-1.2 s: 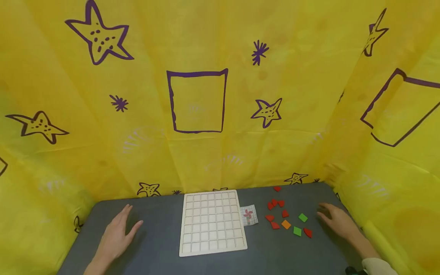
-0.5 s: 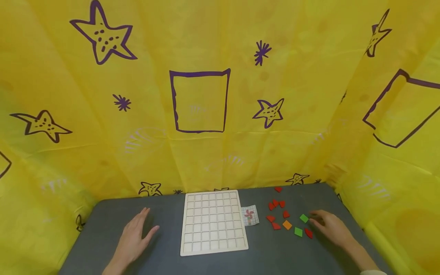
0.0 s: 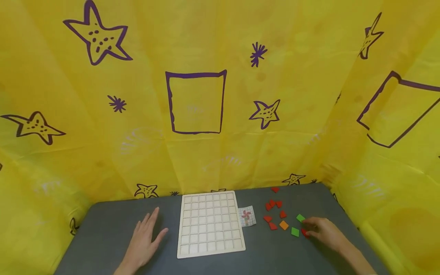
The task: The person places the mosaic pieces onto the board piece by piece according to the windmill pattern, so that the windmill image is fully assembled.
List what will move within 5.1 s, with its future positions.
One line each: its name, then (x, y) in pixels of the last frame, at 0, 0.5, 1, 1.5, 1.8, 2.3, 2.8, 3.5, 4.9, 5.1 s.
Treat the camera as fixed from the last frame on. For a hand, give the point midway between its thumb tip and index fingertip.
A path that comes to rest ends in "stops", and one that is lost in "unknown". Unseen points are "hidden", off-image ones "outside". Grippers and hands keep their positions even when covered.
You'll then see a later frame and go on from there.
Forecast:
red quarter-circle mosaic piece: (305, 232) (305, 232) (305, 232) (305, 232) (305, 232) (306, 232) (306, 232) (301, 223) (272, 208) (269, 207)
left hand: (160, 220) (174, 225) (184, 230) unknown
right hand: (304, 232) (302, 239) (302, 237) (304, 239) (303, 238) (304, 238) (305, 239) (296, 225) (271, 210) (267, 210)

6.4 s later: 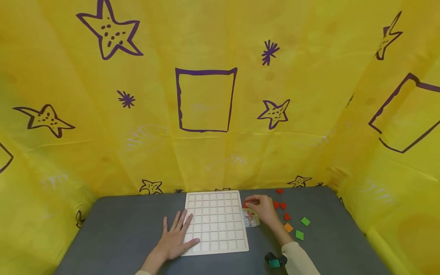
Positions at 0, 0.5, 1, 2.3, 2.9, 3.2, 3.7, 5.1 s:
red quarter-circle mosaic piece: (245, 205) (236, 204) (223, 201) (212, 204) stops
right hand: (243, 204) (234, 204) (221, 200) (211, 202) (212, 203) (213, 200) (228, 193) (263, 214)

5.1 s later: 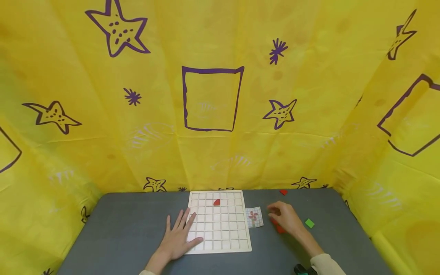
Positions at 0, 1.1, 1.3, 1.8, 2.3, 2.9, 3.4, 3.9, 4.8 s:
red quarter-circle mosaic piece: (274, 222) (275, 220) (275, 221) (273, 214) (272, 212) (265, 209) (261, 204) (251, 204) (229, 206)
right hand: (267, 214) (272, 225) (270, 225) (269, 218) (268, 213) (264, 210) (258, 207) (249, 206) (228, 207)

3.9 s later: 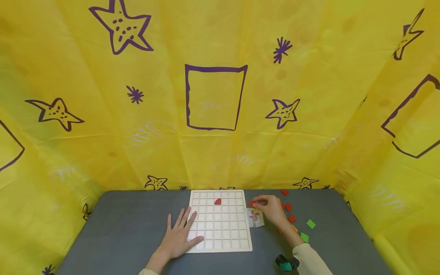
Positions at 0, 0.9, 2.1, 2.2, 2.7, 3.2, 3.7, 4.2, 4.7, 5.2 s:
red quarter-circle mosaic piece: (252, 204) (230, 205) (218, 208) stops
right hand: (250, 205) (229, 206) (216, 209) (216, 209) (218, 208) (228, 202) (238, 203) (249, 207) (260, 213) (272, 223)

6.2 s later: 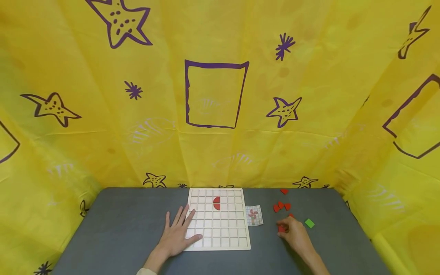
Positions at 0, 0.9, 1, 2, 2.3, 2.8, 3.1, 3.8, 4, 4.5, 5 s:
red quarter-circle mosaic piece: (281, 228) (280, 227) (281, 226) (275, 217) (272, 214) (267, 208) (260, 204) (252, 200) (246, 200) (236, 201) (227, 204)
right hand: (276, 233) (276, 231) (277, 230) (274, 217) (272, 213) (265, 208) (260, 204) (251, 198) (246, 198) (235, 200) (226, 201)

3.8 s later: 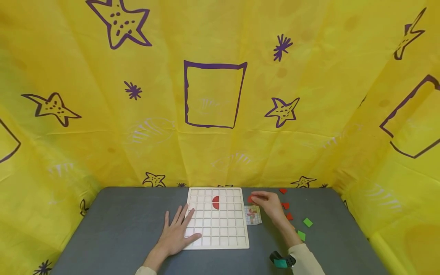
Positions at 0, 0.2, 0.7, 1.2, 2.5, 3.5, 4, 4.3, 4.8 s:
red quarter-circle mosaic piece: (250, 199) (245, 199) (234, 201) (226, 203) (223, 207) stops
right hand: (250, 198) (245, 197) (234, 199) (225, 201) (222, 207) (238, 199) (256, 199) (268, 201) (278, 205)

